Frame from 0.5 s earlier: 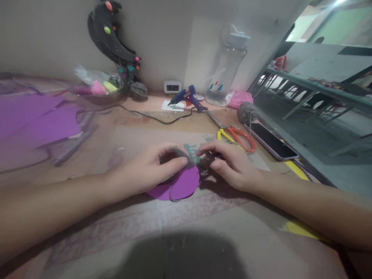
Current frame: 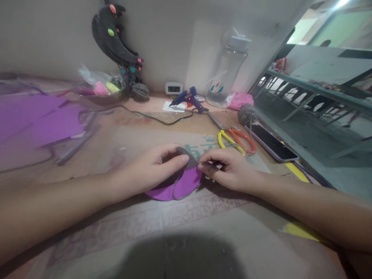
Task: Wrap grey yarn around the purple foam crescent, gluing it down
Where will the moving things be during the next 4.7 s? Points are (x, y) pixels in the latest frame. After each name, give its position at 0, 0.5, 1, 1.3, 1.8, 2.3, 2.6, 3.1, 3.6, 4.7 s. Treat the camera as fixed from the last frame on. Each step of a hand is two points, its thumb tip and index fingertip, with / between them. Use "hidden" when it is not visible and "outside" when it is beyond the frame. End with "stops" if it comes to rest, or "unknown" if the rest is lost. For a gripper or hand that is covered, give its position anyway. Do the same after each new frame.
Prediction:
purple foam crescent: (187, 181) (190, 180) (187, 180) (186, 181) (185, 183) (186, 183) (186, 182) (187, 181) (187, 144) (194, 148)
small thread snips: (214, 164) (212, 162) (201, 156) (200, 157) (199, 158) (199, 159) (200, 158) (200, 157) (207, 131) (209, 131)
grey yarn strand: (175, 188) (179, 192) (175, 190) (175, 192) (175, 194) (175, 194) (175, 194) (176, 193) (199, 178) (196, 174)
left hand: (191, 159)/(189, 167) (194, 166)/(190, 168) (191, 164)/(184, 169) (190, 166)/(183, 171) (191, 167)/(184, 172) (190, 166)/(185, 171) (190, 166)/(184, 172) (191, 165)/(184, 171) (182, 139)/(180, 145) (179, 133)/(183, 141)
right hand: (201, 169)/(198, 171) (201, 166)/(200, 170) (203, 162)/(195, 153) (201, 163)/(195, 153) (201, 163)/(196, 154) (201, 163)/(196, 156) (200, 165)/(195, 156) (201, 161)/(196, 154) (214, 128)/(205, 115) (209, 136)/(206, 126)

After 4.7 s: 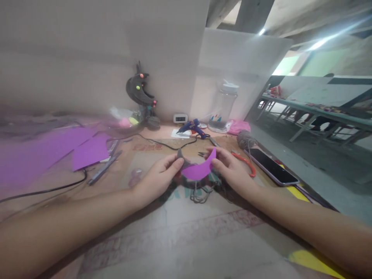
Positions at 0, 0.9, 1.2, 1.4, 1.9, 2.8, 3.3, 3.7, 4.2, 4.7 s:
purple foam crescent: (198, 171) (195, 171) (195, 165) (192, 158) (191, 159) (194, 170) (194, 177) (193, 179) (200, 177) (194, 179)
blue hot glue gun: (192, 127) (192, 127) (192, 127) (192, 127) (192, 127) (192, 127) (190, 127) (197, 122) (225, 150) (225, 173)
grey yarn strand: (199, 195) (200, 174) (198, 174) (200, 180) (207, 214) (199, 178) (201, 186) (200, 188) (203, 191) (195, 187)
left hand: (185, 159)/(188, 165) (183, 159)/(181, 168) (180, 155)/(179, 164) (176, 151)/(176, 159) (176, 150)/(175, 160) (184, 157)/(180, 166) (186, 161)/(183, 169) (188, 164)/(182, 172) (188, 166)/(185, 173) (184, 163)/(178, 170)
right hand: (209, 161)/(207, 152) (208, 186)/(205, 188) (200, 186)/(195, 163) (205, 179)/(207, 185) (241, 242)/(232, 229) (227, 131)/(224, 128) (192, 132)/(194, 130) (196, 129)/(197, 127) (217, 159)/(216, 159) (216, 180)/(217, 177)

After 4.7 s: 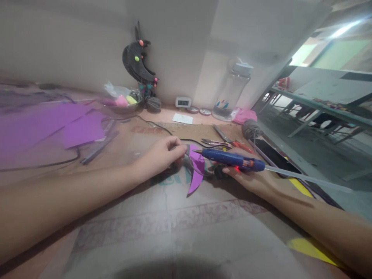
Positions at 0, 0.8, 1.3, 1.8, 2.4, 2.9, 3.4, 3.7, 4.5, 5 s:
blue hot glue gun: (234, 160) (228, 163) (229, 163) (229, 162) (230, 161) (229, 161) (230, 160) (231, 159) (232, 158) (240, 144)
grey yarn strand: (198, 173) (196, 173) (197, 174) (198, 174) (199, 175) (199, 175) (198, 176) (198, 177) (199, 178) (205, 178)
left hand: (188, 147)/(180, 154) (188, 147)/(180, 156) (188, 147)/(180, 157) (188, 148)/(181, 157) (190, 148)/(182, 159) (190, 148)/(183, 159) (190, 148)/(184, 158) (190, 149)/(185, 158) stops
right hand: (221, 167)/(222, 165) (218, 169)/(224, 170) (218, 168)/(224, 170) (219, 169)/(224, 170) (220, 166)/(226, 168) (219, 166)/(229, 169) (221, 165)/(229, 168) (221, 164)/(227, 165) (221, 162)/(228, 164) (228, 150)/(230, 157)

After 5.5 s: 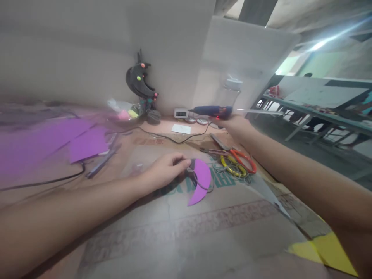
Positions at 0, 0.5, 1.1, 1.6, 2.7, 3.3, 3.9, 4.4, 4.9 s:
purple foam crescent: (202, 177) (202, 176) (194, 155) (196, 162) (202, 185) (200, 181) (200, 183) (201, 185) (201, 189)
blue hot glue gun: (213, 112) (190, 122) stops
grey yarn strand: (203, 188) (204, 186) (197, 161) (205, 160) (198, 169) (200, 166) (203, 169) stops
left hand: (192, 162)/(187, 172) (191, 160)/(186, 170) (179, 144)/(176, 155) (183, 149)/(179, 160) (194, 168)/(188, 177) (192, 164)/(185, 173) (192, 165)/(186, 174) (192, 166)/(187, 175) (195, 170)/(189, 178)
right hand: (211, 121)/(212, 121) (192, 127)/(194, 126) (218, 185)/(203, 177) (266, 132)/(265, 133) (203, 170)/(198, 170) (207, 160)/(207, 162) (207, 170)/(203, 164) (206, 163)/(211, 171) (204, 164)/(209, 172)

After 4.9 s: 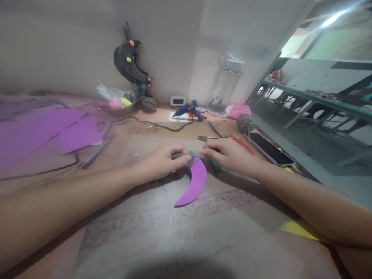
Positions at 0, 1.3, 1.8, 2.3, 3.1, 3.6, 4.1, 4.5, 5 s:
purple foam crescent: (199, 175) (200, 187) (203, 185) (197, 160) (197, 164) (198, 161) (200, 167) (201, 169) (202, 176)
grey yarn strand: (198, 157) (197, 163) (199, 161) (195, 143) (194, 146) (195, 143) (197, 149) (196, 153) (196, 159)
left hand: (192, 158)/(187, 165) (194, 168)/(189, 175) (196, 166)/(190, 173) (189, 146)/(184, 156) (192, 152)/(189, 158) (188, 145)/(183, 154) (192, 150)/(187, 160) (192, 152)/(187, 161) (194, 158)/(190, 166)
right hand: (201, 151)/(207, 159) (198, 155)/(200, 162) (198, 153)/(196, 155) (200, 152)/(205, 161) (198, 155)/(201, 163) (201, 151)/(205, 161) (201, 153)/(194, 139) (198, 153)/(198, 154) (197, 153)/(200, 157)

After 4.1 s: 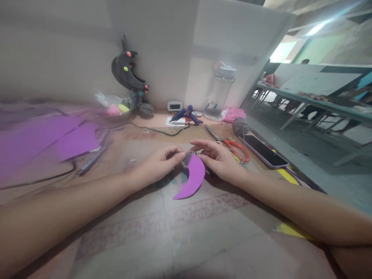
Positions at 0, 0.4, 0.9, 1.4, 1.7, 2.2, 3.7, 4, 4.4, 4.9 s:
purple foam crescent: (196, 170) (197, 172) (198, 179) (199, 177) (195, 164) (193, 168) (195, 162) (196, 161) (193, 156) (188, 164)
grey yarn strand: (192, 153) (192, 157) (193, 163) (193, 161) (188, 147) (187, 149) (188, 146) (189, 145) (187, 143) (190, 147)
left hand: (188, 154)/(184, 164) (188, 156)/(184, 165) (190, 162)/(186, 170) (190, 160)/(186, 167) (183, 148)/(180, 160) (188, 155)/(187, 157) (174, 138)/(181, 144) (171, 135)/(177, 144) (184, 149)/(184, 155) (181, 145)/(178, 154)
right hand: (196, 157)/(190, 144) (194, 157)/(194, 158) (193, 157)/(196, 161) (195, 154)/(191, 157) (202, 142)/(199, 154) (194, 156)/(197, 164) (197, 151)/(202, 162) (198, 151)/(203, 163) (199, 148)/(205, 162) (197, 155)/(198, 168)

